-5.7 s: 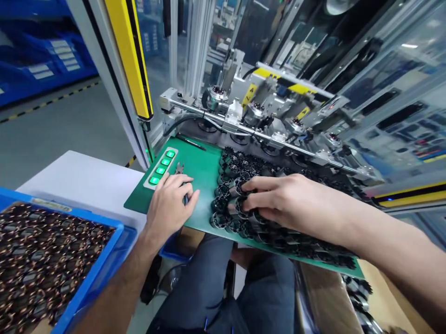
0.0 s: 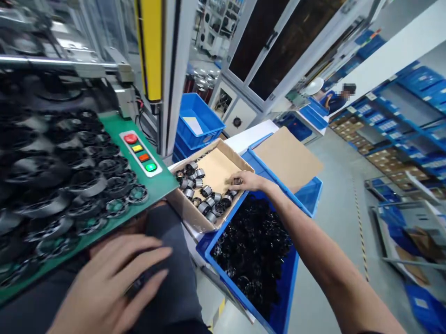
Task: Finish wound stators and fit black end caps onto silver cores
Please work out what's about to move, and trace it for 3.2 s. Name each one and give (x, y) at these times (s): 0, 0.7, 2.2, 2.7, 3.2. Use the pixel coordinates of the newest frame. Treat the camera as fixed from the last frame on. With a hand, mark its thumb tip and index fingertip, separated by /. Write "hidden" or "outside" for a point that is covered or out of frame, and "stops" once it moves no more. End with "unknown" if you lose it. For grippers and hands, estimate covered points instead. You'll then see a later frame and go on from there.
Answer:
bunch of silver cores with black end caps: (235, 183) (234, 180) (226, 190) (130, 214) hidden
left hand: (172, 249)/(187, 240) (228, 196)/(229, 198) outside unknown
right hand: (227, 188)/(228, 183) (232, 186)/(231, 184) (230, 192)/(222, 193) unknown

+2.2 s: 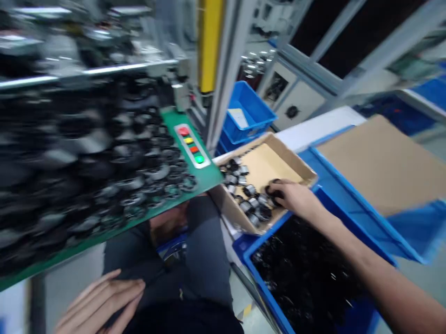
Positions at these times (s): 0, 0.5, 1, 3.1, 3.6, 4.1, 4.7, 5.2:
bunch of silver cores with black end caps: (275, 193) (183, 200) outside hidden hidden hidden hidden hidden

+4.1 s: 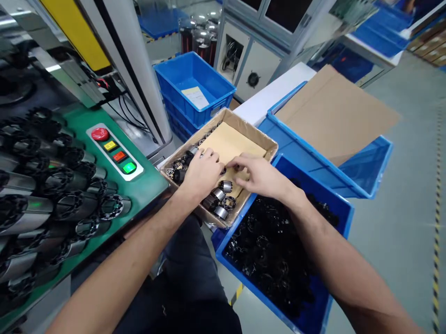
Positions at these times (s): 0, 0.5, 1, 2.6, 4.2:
bunch of silver cores with black end caps: hidden (239, 169) (231, 173) hidden hidden
left hand: (219, 172)/(217, 172) (218, 193)/(219, 192) (220, 184)/(221, 170) unknown
right hand: (232, 176)/(224, 168) (240, 179)/(244, 178) (231, 181)/(231, 168) unknown

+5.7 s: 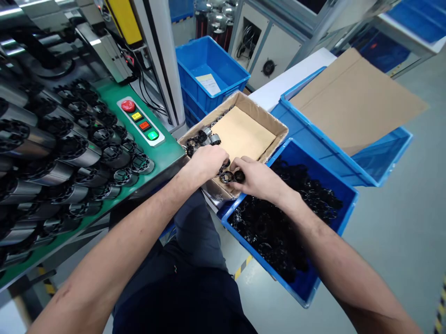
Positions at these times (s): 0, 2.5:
left hand: (217, 164)/(222, 164) outside

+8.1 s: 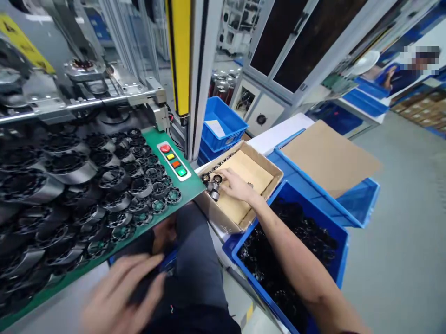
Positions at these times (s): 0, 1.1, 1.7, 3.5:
bunch of silver cores with black end caps: (217, 180) (235, 185) (235, 189) outside
left hand: (176, 253)/(181, 242) (222, 193)/(219, 192) (225, 197)/(229, 192) outside
right hand: (215, 185)/(212, 174) (227, 195)/(229, 197) (236, 199)/(235, 199) outside

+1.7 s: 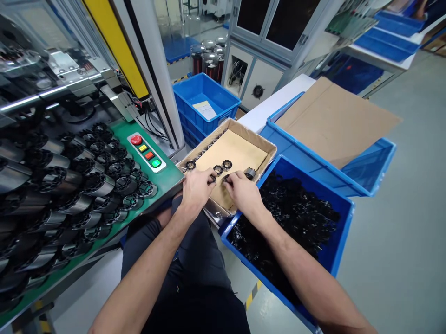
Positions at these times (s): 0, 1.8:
bunch of silver cores with black end caps: (223, 173) outside
left hand: (213, 183)/(216, 177) outside
right hand: (224, 183)/(225, 183) outside

